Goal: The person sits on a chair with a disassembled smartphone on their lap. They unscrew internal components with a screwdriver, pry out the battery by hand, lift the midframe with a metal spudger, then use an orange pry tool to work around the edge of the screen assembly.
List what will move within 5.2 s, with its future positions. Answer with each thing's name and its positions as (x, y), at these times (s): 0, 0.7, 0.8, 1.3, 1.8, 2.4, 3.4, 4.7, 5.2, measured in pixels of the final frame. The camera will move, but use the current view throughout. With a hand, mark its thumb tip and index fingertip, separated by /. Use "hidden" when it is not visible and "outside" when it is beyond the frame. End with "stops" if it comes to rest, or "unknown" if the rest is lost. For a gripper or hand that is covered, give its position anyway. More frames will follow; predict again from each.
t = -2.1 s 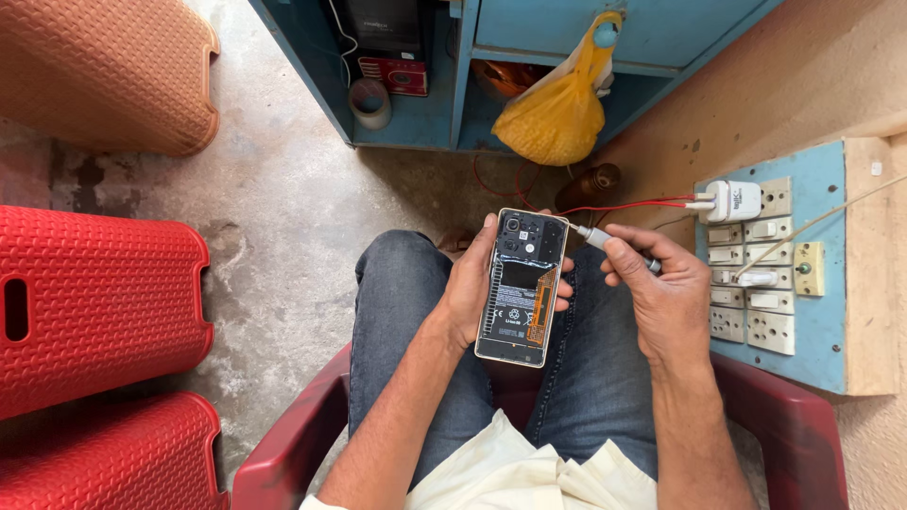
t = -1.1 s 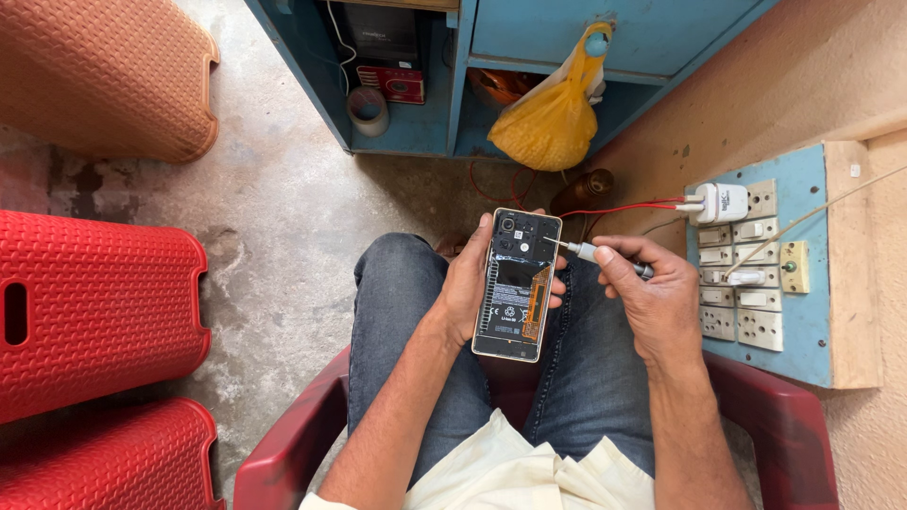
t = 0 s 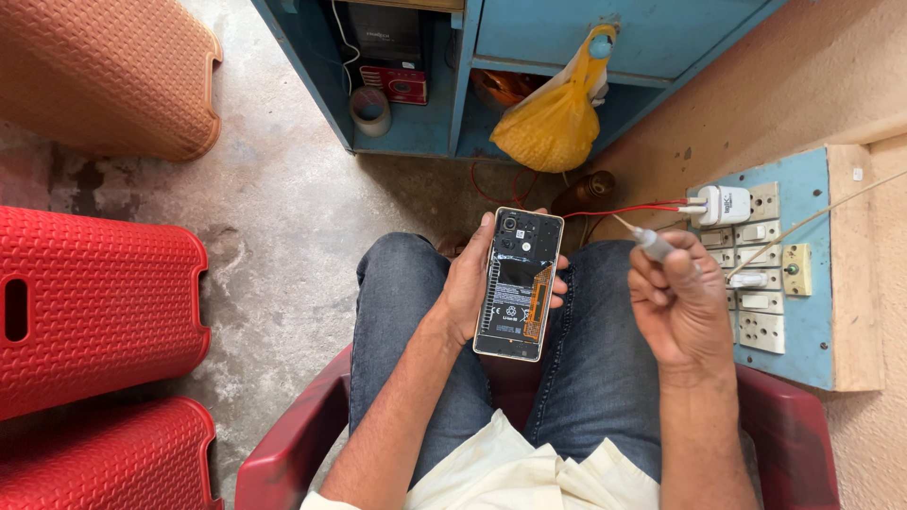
opened smartphone: (519, 285) (517, 279) (518, 279) (518, 276) (516, 276) (511, 264) (512, 261) (512, 255) (521, 261)
small silver screwdriver: (656, 246) (607, 237) (604, 235) (593, 230) (594, 229) (579, 225) (587, 220) outside hidden
black motherboard cover plate: (527, 237) (526, 233) (527, 234) (525, 233) (523, 232) (523, 226) (521, 222) (518, 212) (530, 218)
left hand: (484, 215)/(546, 213) (481, 214)/(540, 212) (484, 214)/(542, 212) (484, 213)/(540, 210) (481, 212)/(540, 208) (492, 213)/(531, 195) (486, 202)/(535, 187) (481, 189)/(536, 182) (495, 194)/(546, 190)
right hand: (683, 263)/(669, 244) (614, 239)/(626, 226) (609, 238)/(621, 223) (596, 237)/(607, 219) (599, 233)/(608, 215) (570, 228)/(579, 214) (570, 222)/(581, 182) outside unknown

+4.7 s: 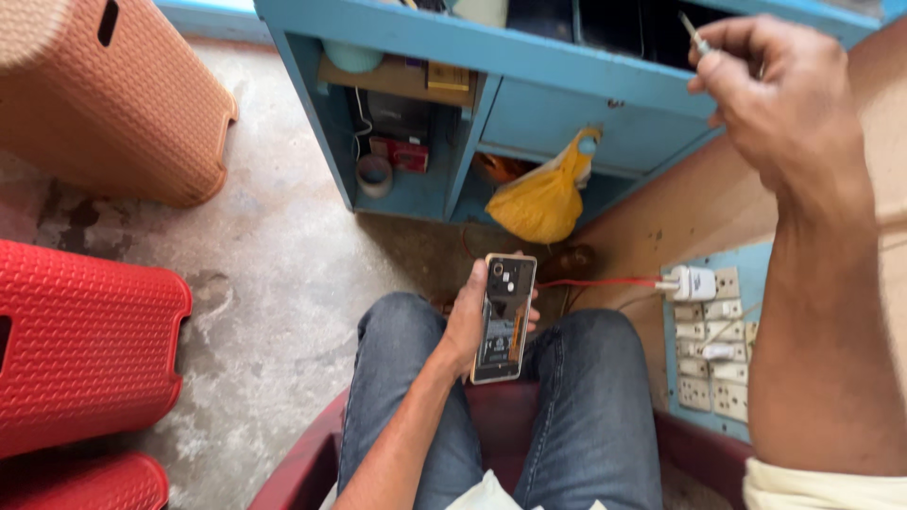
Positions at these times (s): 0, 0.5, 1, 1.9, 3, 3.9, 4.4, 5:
small silver screwdriver: (704, 50) hidden hidden hidden hidden hidden (593, 311) (576, 300)

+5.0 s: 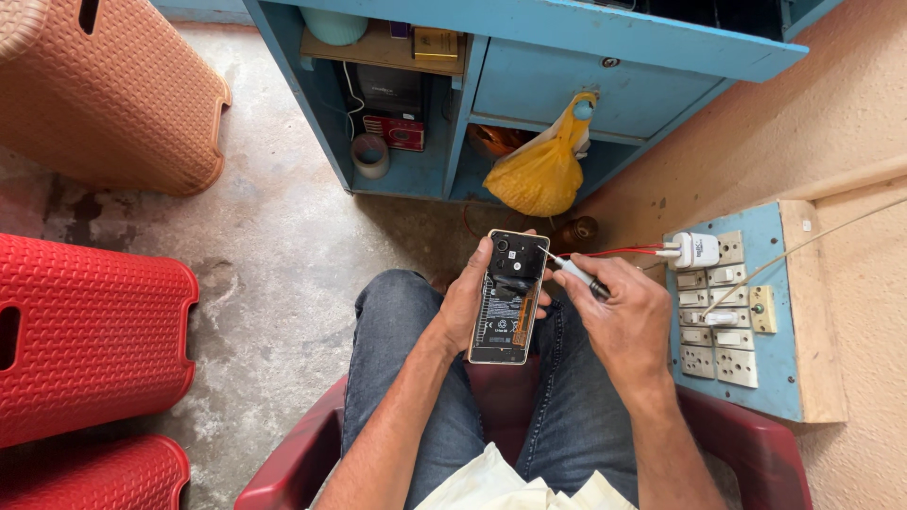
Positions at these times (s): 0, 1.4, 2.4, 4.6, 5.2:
small silver screwdriver: (575, 272) (559, 255) (573, 251) hidden hidden
left hand: (481, 235)/(536, 233) (502, 238)/(536, 226) (501, 229)/(541, 219) (489, 222)/(544, 215) (488, 222)/(534, 236)
right hand: (564, 277)/(577, 255) (559, 256)/(559, 244) (562, 248)/(568, 227) outside (503, 284)/(525, 224)

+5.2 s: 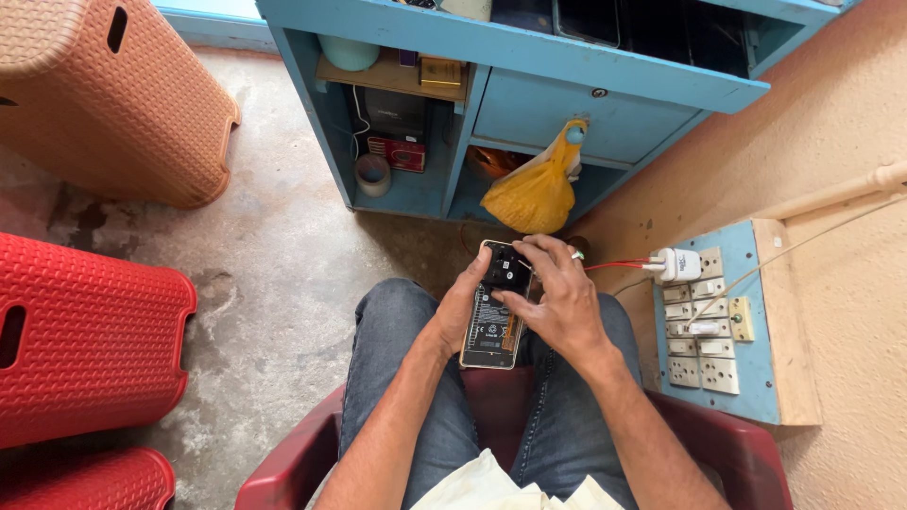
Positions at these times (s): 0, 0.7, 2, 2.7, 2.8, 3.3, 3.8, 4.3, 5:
small silver screwdriver: hidden (562, 269) (553, 257) (590, 242) (615, 239) (783, 46) hidden hidden (676, 167)
black motherboard cover plate: (507, 268) (510, 267) (511, 275) (543, 272) (565, 257) (720, 20) outside hidden hidden
left hand: (486, 237)/(529, 251) (477, 236)/(537, 244) (479, 242)/(537, 248) (471, 241)/(531, 244) (469, 240)/(531, 242) (469, 241)/(532, 259) (476, 242)/(540, 265) (473, 243)/(539, 262) (464, 243)/(530, 262)
right hand: (499, 296)/(520, 239) (546, 280)/(539, 239) (534, 263)/(533, 257) (572, 253)/(571, 263) (599, 246)/(595, 255) (756, 30)/(751, 41) outside outside (673, 182)/(685, 161)

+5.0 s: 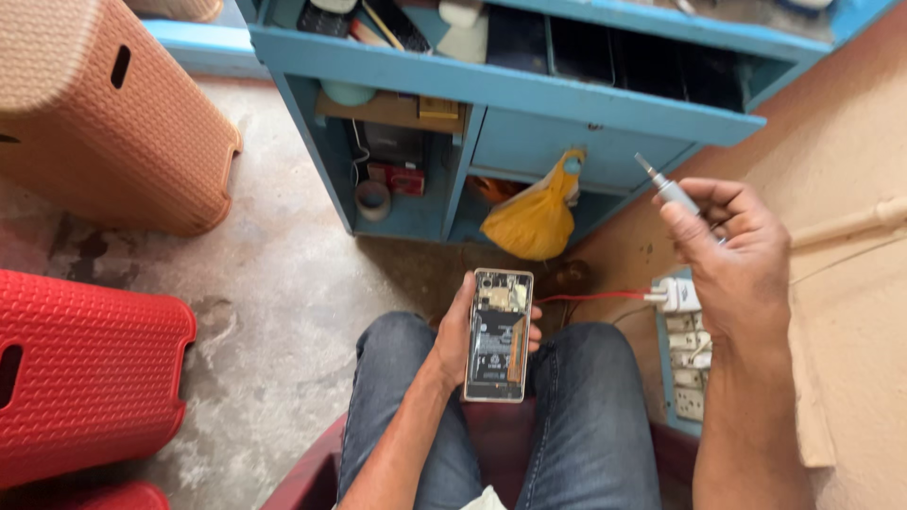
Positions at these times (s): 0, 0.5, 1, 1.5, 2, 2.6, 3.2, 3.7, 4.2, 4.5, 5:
small silver screwdriver: (676, 197) outside hidden hidden hidden hidden hidden hidden hidden hidden hidden
right hand: (673, 212)/(685, 191) outside (682, 8)/(693, 14) (525, 317)/(527, 284) (520, 318)/(524, 281) (518, 322)/(516, 292) (539, 342)/(537, 325) (486, 355)/(489, 312) (482, 358)/(497, 306) (477, 363)/(493, 310) (477, 362)/(491, 311)

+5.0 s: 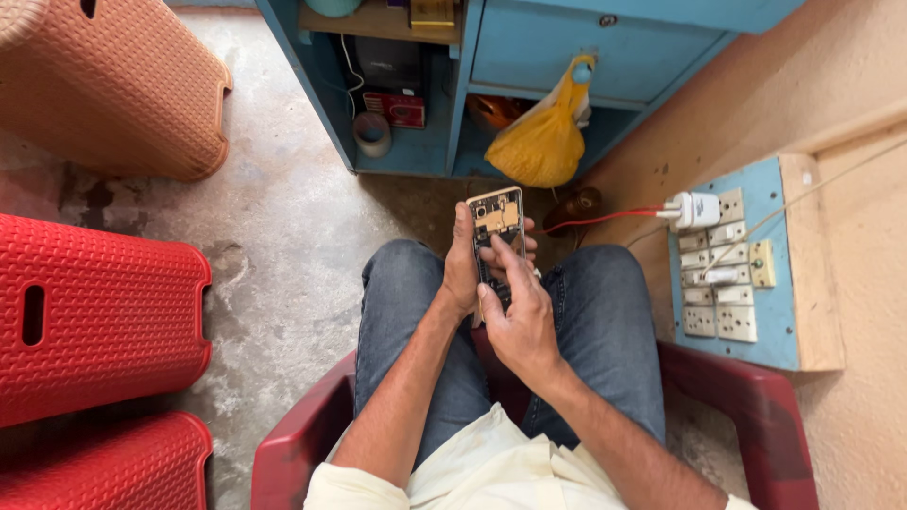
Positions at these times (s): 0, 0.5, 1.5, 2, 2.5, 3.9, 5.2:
left hand: (452, 200)/(532, 216) (439, 197)/(524, 209) (441, 239)/(518, 229) (441, 241)/(517, 233) (444, 241)/(515, 237) stops
right hand: (483, 290)/(496, 238) (502, 276)/(518, 237) (533, 291)/(534, 282) (514, 303)/(523, 281) (511, 304)/(518, 285) (514, 303)/(523, 297) (530, 283)/(531, 292)

